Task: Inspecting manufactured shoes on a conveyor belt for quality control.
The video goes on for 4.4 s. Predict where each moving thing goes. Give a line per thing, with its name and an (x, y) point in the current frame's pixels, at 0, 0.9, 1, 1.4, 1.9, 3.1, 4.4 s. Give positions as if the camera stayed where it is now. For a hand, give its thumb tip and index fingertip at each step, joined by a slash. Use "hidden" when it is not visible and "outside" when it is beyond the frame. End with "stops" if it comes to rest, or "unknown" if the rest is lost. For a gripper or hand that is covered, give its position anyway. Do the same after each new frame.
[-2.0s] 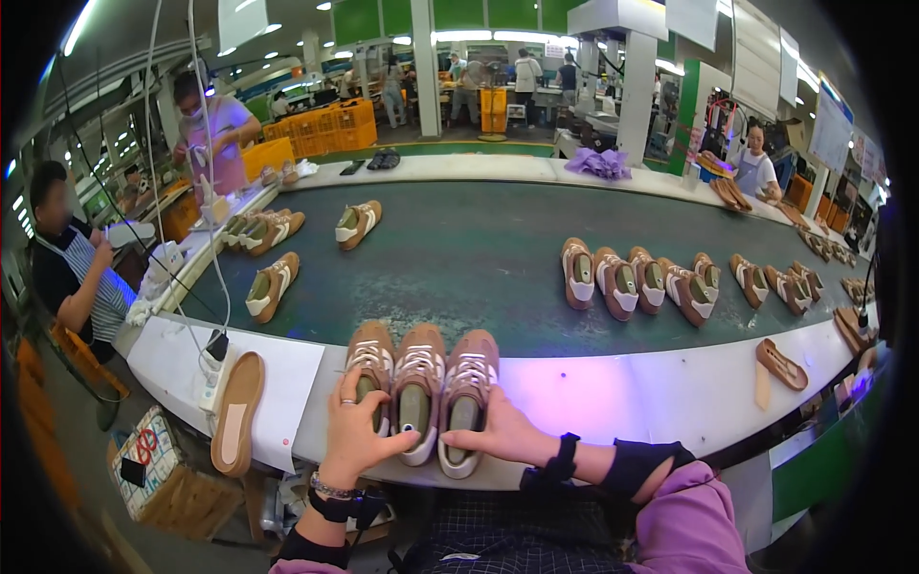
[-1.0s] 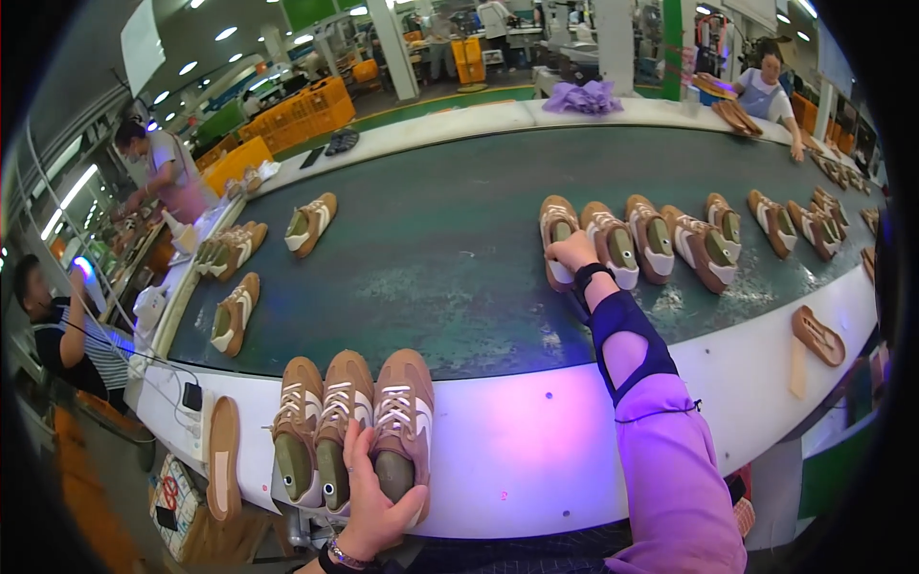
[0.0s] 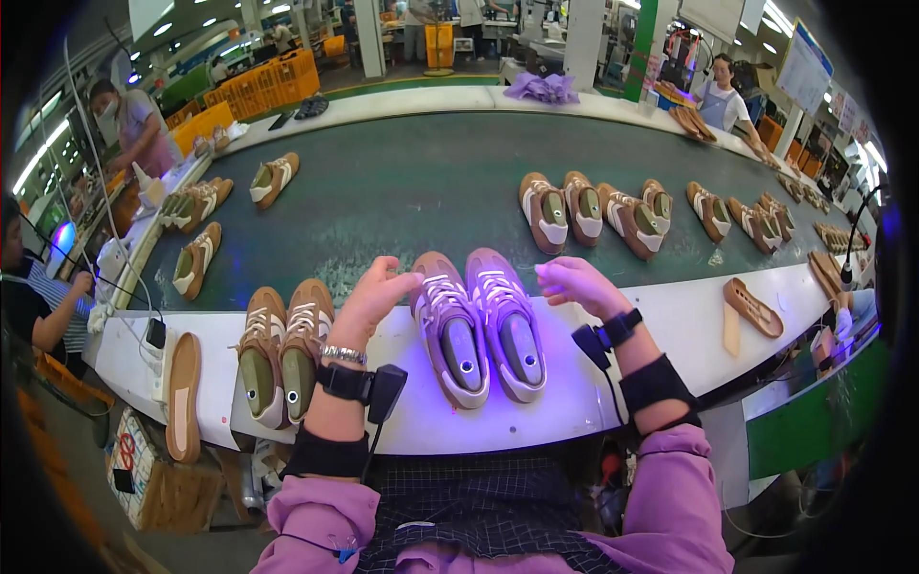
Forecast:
brown sneaker with white stripes: (449, 327) (490, 354) (492, 341) (431, 241) (425, 261) (433, 265) (407, 264)
brown sneaker with white stripes: (505, 321) (570, 336) (567, 336) (569, 240) (562, 265) stops
left hand: (424, 281)/(404, 269) (473, 405)/(492, 333) (473, 384)/(496, 332) (414, 237)/(434, 224) (420, 261)/(431, 256) (428, 266)/(438, 260) (418, 270)/(429, 265)
right hand: (536, 270)/(539, 282) (594, 380)/(535, 341) (598, 358)/(543, 335) (594, 232)/(568, 219) (570, 259)/(549, 254) (570, 265)/(554, 259) (562, 271)/(553, 266)

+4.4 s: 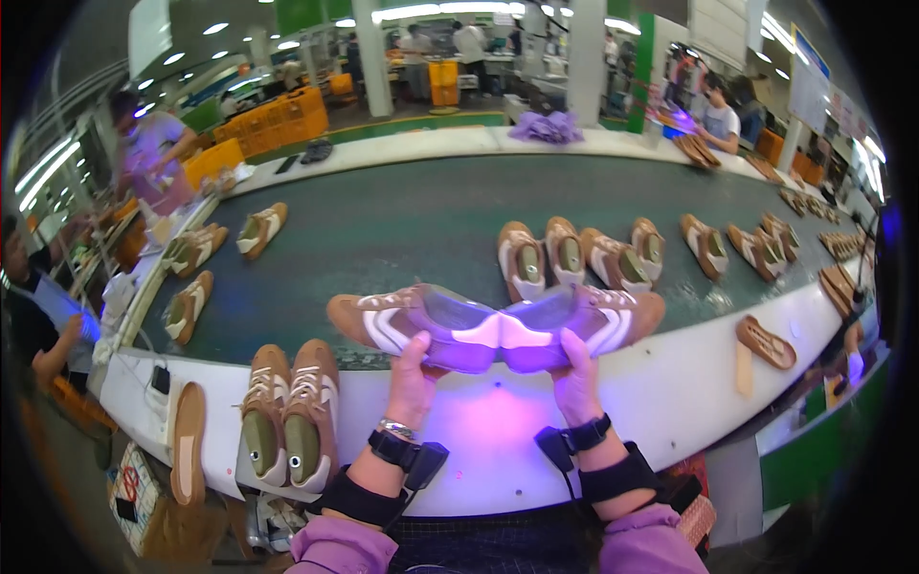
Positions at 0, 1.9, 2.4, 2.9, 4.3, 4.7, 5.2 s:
brown sneaker with white stripes: (266, 413) (266, 413) (266, 413) (276, 401) (246, 409) stops
brown sneaker with white stripes: (312, 413) (312, 413) (312, 413) (312, 413) (291, 439) (248, 454) (325, 378)
brown sneaker with white stripes: (416, 327) (377, 432) (309, 431) stops
brown sneaker with white stripes: (579, 326) (500, 391) (501, 391) (506, 394) (480, 435) (379, 432) (482, 357)
left hand: (428, 334)/(439, 327) (342, 487)/(366, 469) (270, 467)/(251, 448) (290, 441)/(256, 416) (286, 482)/(290, 435) (245, 517)/(265, 456) (368, 493)/(304, 398)
right hand: (573, 335)/(564, 329) (529, 372)/(485, 390) (527, 373)/(486, 390) (532, 377)/(491, 394) (516, 422)/(469, 441) (393, 417)/(368, 423) (525, 382)/(456, 367)

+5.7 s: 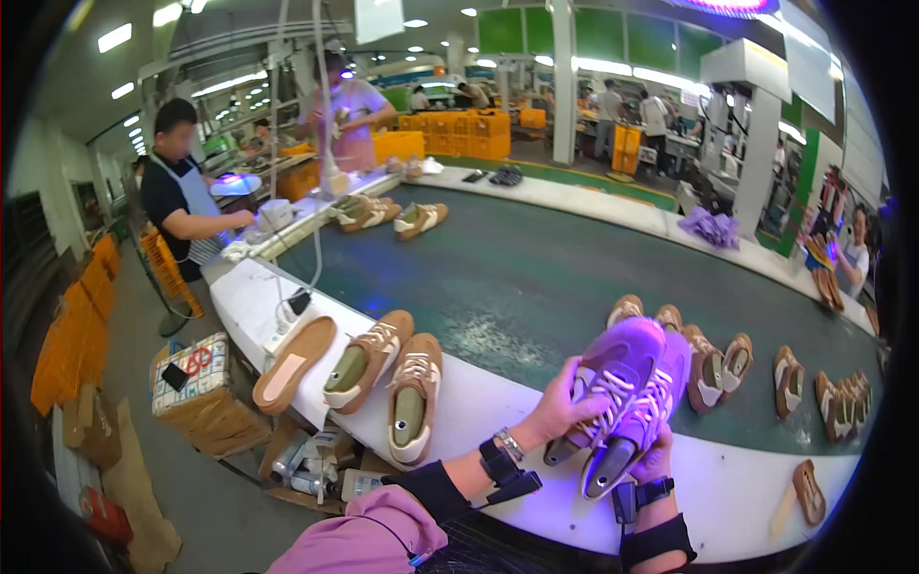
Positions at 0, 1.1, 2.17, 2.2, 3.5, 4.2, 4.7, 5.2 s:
brown sneaker with white stripes: (600, 387) (584, 385) (558, 371) (557, 371) (550, 371) (558, 380) (537, 356) (505, 413)
brown sneaker with white stripes: (639, 412) (646, 418) (662, 413) (661, 413) (668, 415) (680, 425) (735, 492) (735, 492)
brown sneaker with white stripes: (625, 310) (625, 310) (625, 310) (625, 310) (625, 310) (625, 310) (625, 310) (589, 317)
left hand: (604, 400)/(597, 360) (577, 370)/(607, 381) (546, 364)/(559, 362) (546, 366)/(558, 363) (549, 372)/(557, 367) (553, 371)/(567, 364) (517, 348)/(544, 340) (481, 398)/(511, 398)
right hand: (658, 419)/(638, 404) (671, 414)/(647, 401) (675, 412)/(659, 402) (675, 413)/(659, 402) (672, 417)/(658, 406) (709, 429)/(688, 412) (751, 463)/(759, 445) (588, 329)/(604, 335)

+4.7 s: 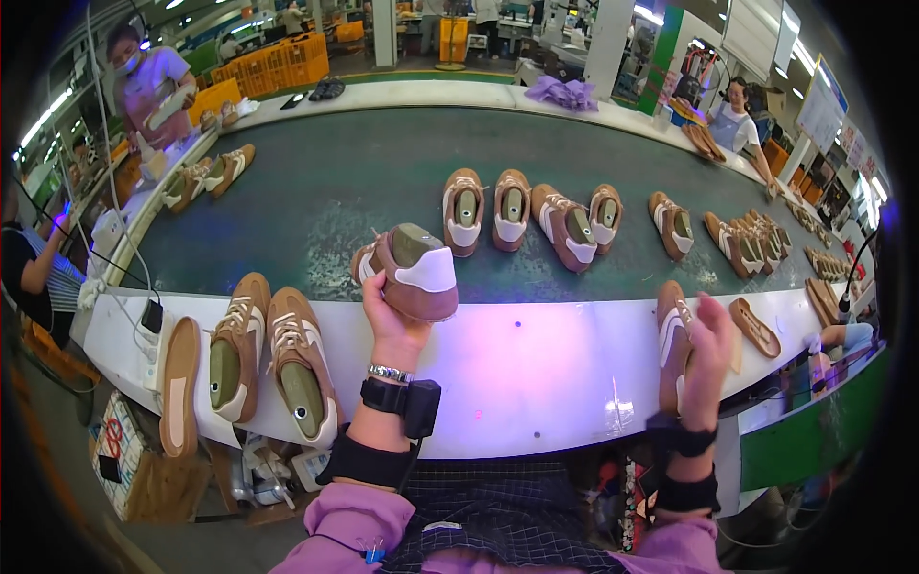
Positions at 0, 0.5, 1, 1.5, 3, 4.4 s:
brown sneaker with white stripes: (406, 270) (398, 344) (327, 360) (342, 361) stops
brown sneaker with white stripes: (675, 342) (675, 342) (675, 342) (675, 342) (525, 323) (586, 265)
brown sneaker with white stripes: (461, 211) (464, 210) (473, 241) (528, 281) (458, 278) (435, 260)
left hand: (381, 270)/(408, 250) (365, 341)/(398, 326) (281, 395)/(296, 378) (477, 290)/(506, 282) (427, 275)/(455, 269) (418, 264)/(426, 252)
right hand: (690, 319)/(690, 299) (453, 221)/(472, 222) (501, 243)/(483, 242) (567, 397)/(565, 322) (528, 270)/(511, 285) (614, 262)/(594, 246)

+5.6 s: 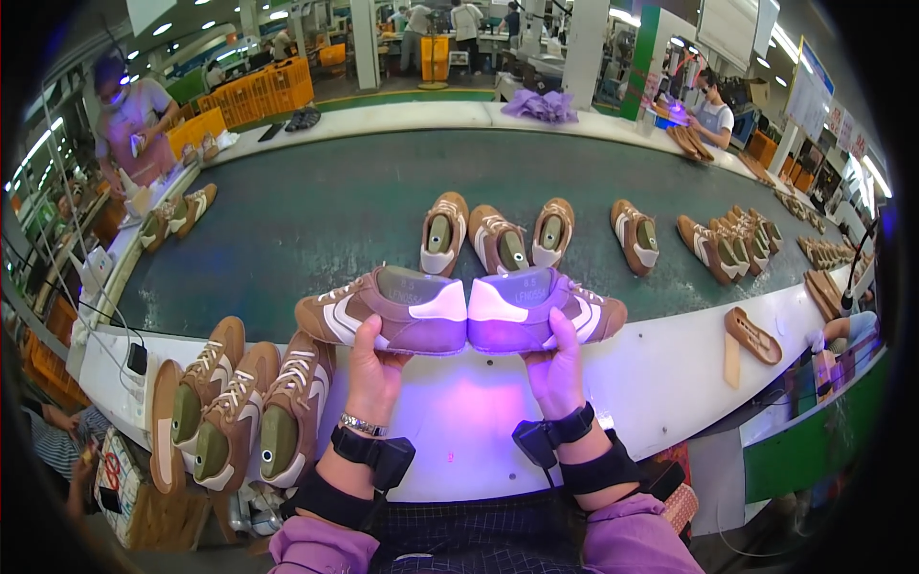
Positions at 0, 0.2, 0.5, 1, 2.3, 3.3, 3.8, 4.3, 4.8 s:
brown sneaker with white stripes: (385, 313) (380, 315) (379, 316) (388, 313) (386, 314) (380, 314) (388, 313) (392, 317) (400, 323)
right hand: (559, 312)/(543, 297) (561, 313)/(546, 299) (561, 317)/(550, 302) (566, 312)/(553, 295) (565, 314)/(553, 296) (564, 317)/(553, 300) (563, 318)/(553, 302) (567, 321)/(553, 304) (584, 319)/(565, 300)

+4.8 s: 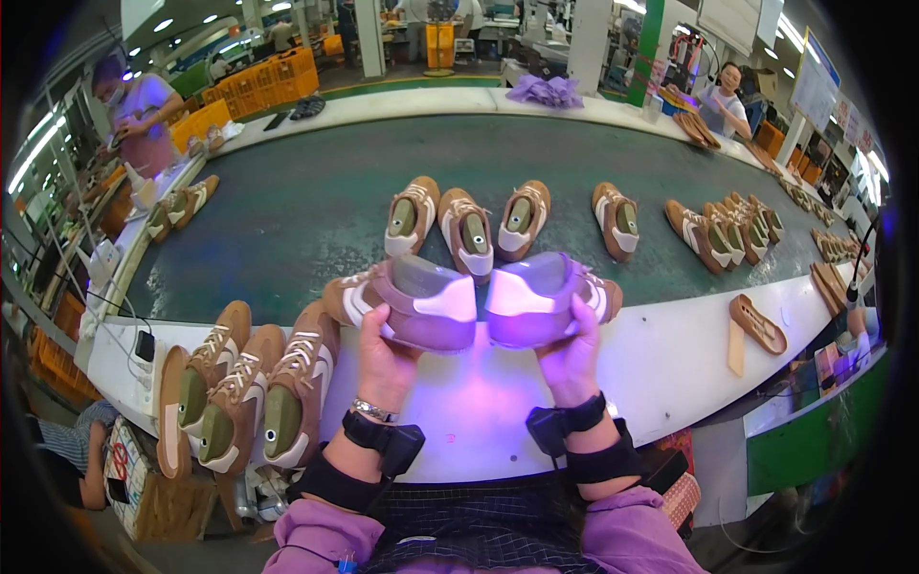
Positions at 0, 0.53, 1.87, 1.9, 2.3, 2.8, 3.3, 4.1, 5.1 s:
brown sneaker with white stripes: (550, 300) (651, 353) stops
brown sneaker with white stripes: (402, 303) (381, 356) (374, 350) (375, 344) (431, 307) (419, 338) (415, 308) (407, 303) (406, 303)
brown sneaker with white stripes: (411, 217) (411, 217) (521, 207) (543, 211) (572, 290) (534, 320) (564, 299) (597, 301) (615, 285)
left hand: (384, 305)/(400, 288) (346, 352)/(389, 348) (333, 366)/(369, 355) (329, 362)/(373, 351) (395, 324)/(419, 301) (381, 359)/(414, 332) (377, 299)/(412, 280) (373, 305)/(395, 287) (375, 311)/(392, 290)
right hand: (583, 299)/(565, 280) (703, 357)/(709, 335) (505, 266)/(485, 219) (525, 275)/(499, 221) (516, 358)/(538, 269) (537, 361)/(493, 327) (561, 298)/(528, 284) (570, 300)/(545, 283) (573, 298)/(549, 281)

